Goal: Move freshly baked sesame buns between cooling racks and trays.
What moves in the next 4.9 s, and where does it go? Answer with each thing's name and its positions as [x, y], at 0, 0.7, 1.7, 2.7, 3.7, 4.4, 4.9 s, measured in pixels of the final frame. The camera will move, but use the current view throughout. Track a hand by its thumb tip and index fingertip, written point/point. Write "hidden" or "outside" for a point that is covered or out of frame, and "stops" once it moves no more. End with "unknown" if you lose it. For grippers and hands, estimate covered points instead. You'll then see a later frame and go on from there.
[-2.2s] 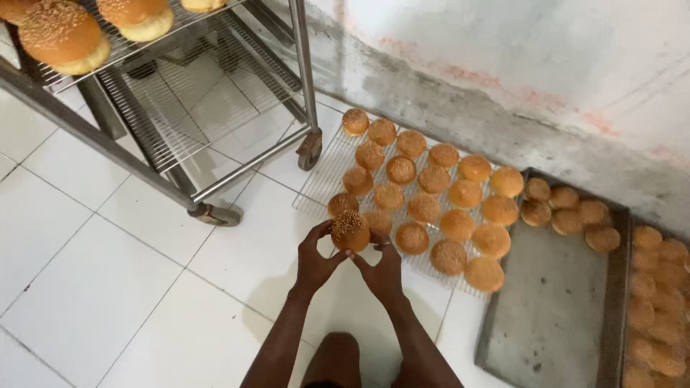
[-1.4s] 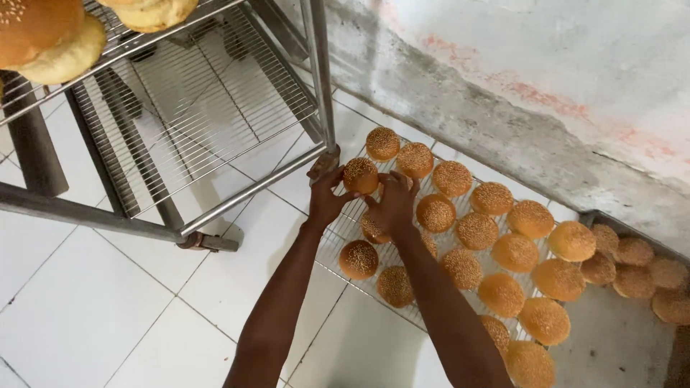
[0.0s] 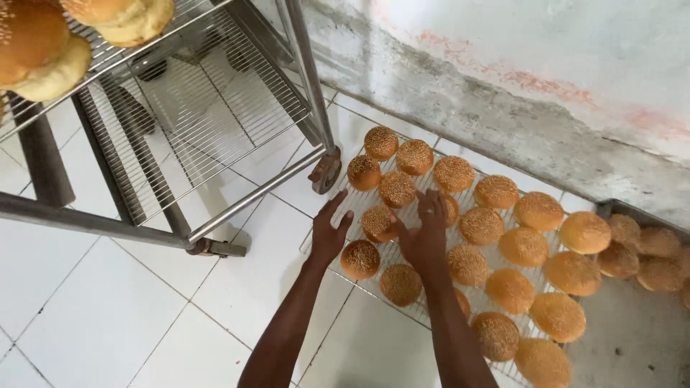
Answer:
sesame bun: [618, 260] [618, 260] [618, 260] [618, 260] [618, 260] [606, 253] [606, 252]
left hand: [352, 212]/[346, 190] [372, 372]/[369, 336] outside outside [603, 313]/[576, 285] [621, 273]/[593, 237] [623, 277]/[597, 241]
right hand: [393, 217]/[416, 191] outside/[524, 365] outside outside [597, 323]/[635, 318] [603, 266]/[619, 260] [607, 266]/[616, 257]

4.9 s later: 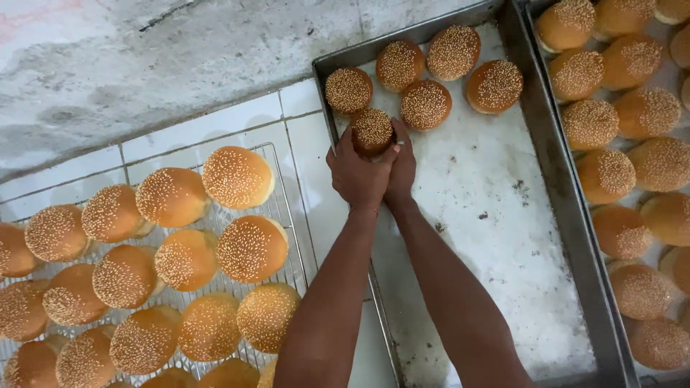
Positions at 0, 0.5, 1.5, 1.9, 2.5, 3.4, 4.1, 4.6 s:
sesame bun: [372, 130] [372, 131] [436, 259] outside outside outside outside outside
left hand: [399, 151]/[351, 127] [401, 153]/[353, 126] [441, 279]/[406, 238] outside/[445, 360] outside outside outside outside
right hand: [389, 141]/[394, 121] [390, 141]/[395, 119] [407, 272]/[469, 243] outside/[531, 381] outside outside outside outside

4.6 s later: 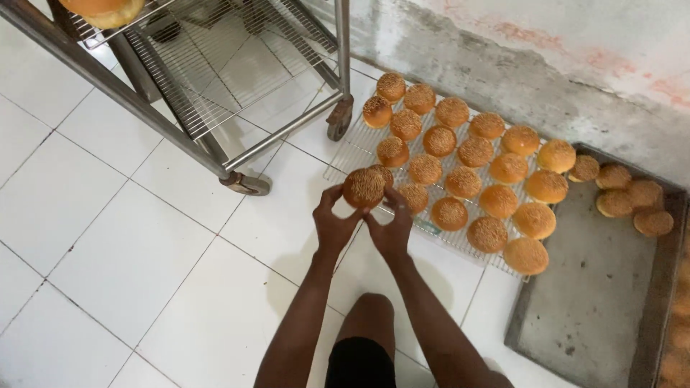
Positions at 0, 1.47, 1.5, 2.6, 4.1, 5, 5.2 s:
sesame bun: [364, 188] [359, 131] [360, 132] [362, 146] stops
left hand: [368, 208]/[344, 187] [363, 151]/[345, 132] [363, 152]/[345, 132] [376, 206]/[360, 179] outside [581, 368]/[592, 323] [575, 341]/[580, 298]
right hand: [362, 210]/[388, 186] [360, 153]/[376, 131] [360, 153]/[376, 131] [416, 200]/[438, 181] outside [599, 373]/[650, 366] [591, 339]/[636, 334]

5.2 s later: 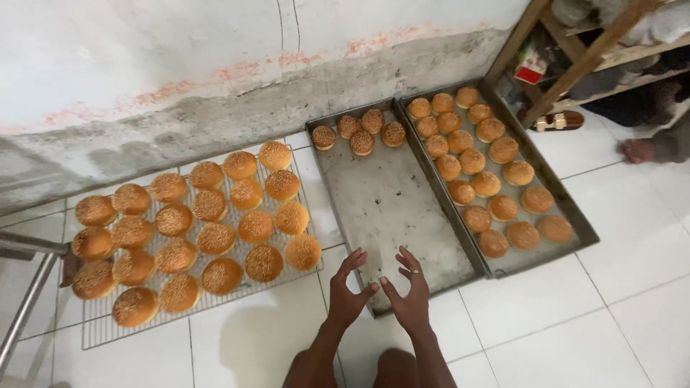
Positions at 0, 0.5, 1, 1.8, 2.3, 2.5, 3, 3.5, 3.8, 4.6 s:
sesame bun: [361, 142] [361, 142] [361, 142] [362, 144] [363, 144] [366, 146] [378, 185] [381, 217] [370, 248] [336, 385]
left hand: [379, 287]/[360, 250] [379, 231]/[360, 211] [378, 189]/[355, 174] [372, 167]/[348, 149] [372, 166]/[350, 148] [375, 168]/[352, 149] [386, 204]/[363, 188] [390, 240]/[362, 218] [381, 271]/[346, 244] outside/[304, 382]
right hand: [382, 278]/[401, 248] [378, 227]/[393, 205] [366, 182]/[382, 161] [360, 160]/[376, 140] [358, 160]/[376, 140] [361, 159]/[379, 141] [374, 203]/[394, 184] [373, 241]/[403, 219] [364, 273]/[397, 241] outside/[368, 358]

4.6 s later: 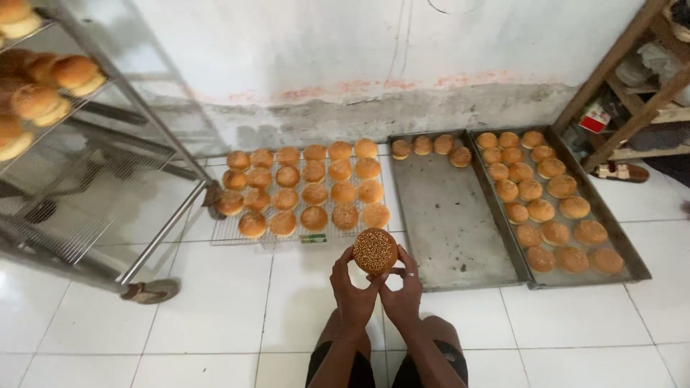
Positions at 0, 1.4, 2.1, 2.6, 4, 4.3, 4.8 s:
sesame bun: [375, 251] [221, 289] [215, 233] [215, 229] stops
left hand: [387, 274]/[355, 248] [236, 307]/[201, 291] [226, 244]/[202, 235] [222, 240]/[201, 228] [188, 251]/[188, 248] [217, 263]/[217, 263] [295, 251]/[288, 249]
right hand: [370, 276]/[398, 246] [231, 307]/[244, 278] [222, 249]/[231, 226] [220, 253]/[230, 226] [376, 211]/[377, 209] [392, 186]/[390, 188] [379, 181]/[372, 181]

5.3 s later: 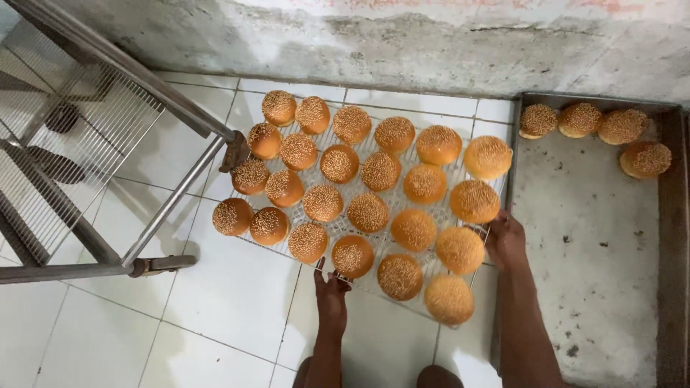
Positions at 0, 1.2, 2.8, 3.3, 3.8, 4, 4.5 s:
sesame bun: [264, 140] [304, 130] [302, 135] [213, 122] [76, 158] [64, 138] [27, 115]
sesame bun: [250, 176] [274, 157] [261, 155] [167, 151] [15, 206] [1, 192] outside
sesame bun: [232, 217] [239, 181] [216, 177] [112, 179] outside outside outside
wire cooling rack of sesame buns: [356, 197] [365, 234] [338, 267] [273, 281] [194, 321] [196, 295] [173, 273]
left hand: [329, 272]/[323, 258] [290, 282]/[292, 269] [249, 325]/[255, 307] [169, 357]/[177, 336] outside/[111, 376] outside/[101, 366] [70, 374]/[79, 347]
right hand: [490, 222]/[485, 208] [496, 243]/[484, 256] unknown

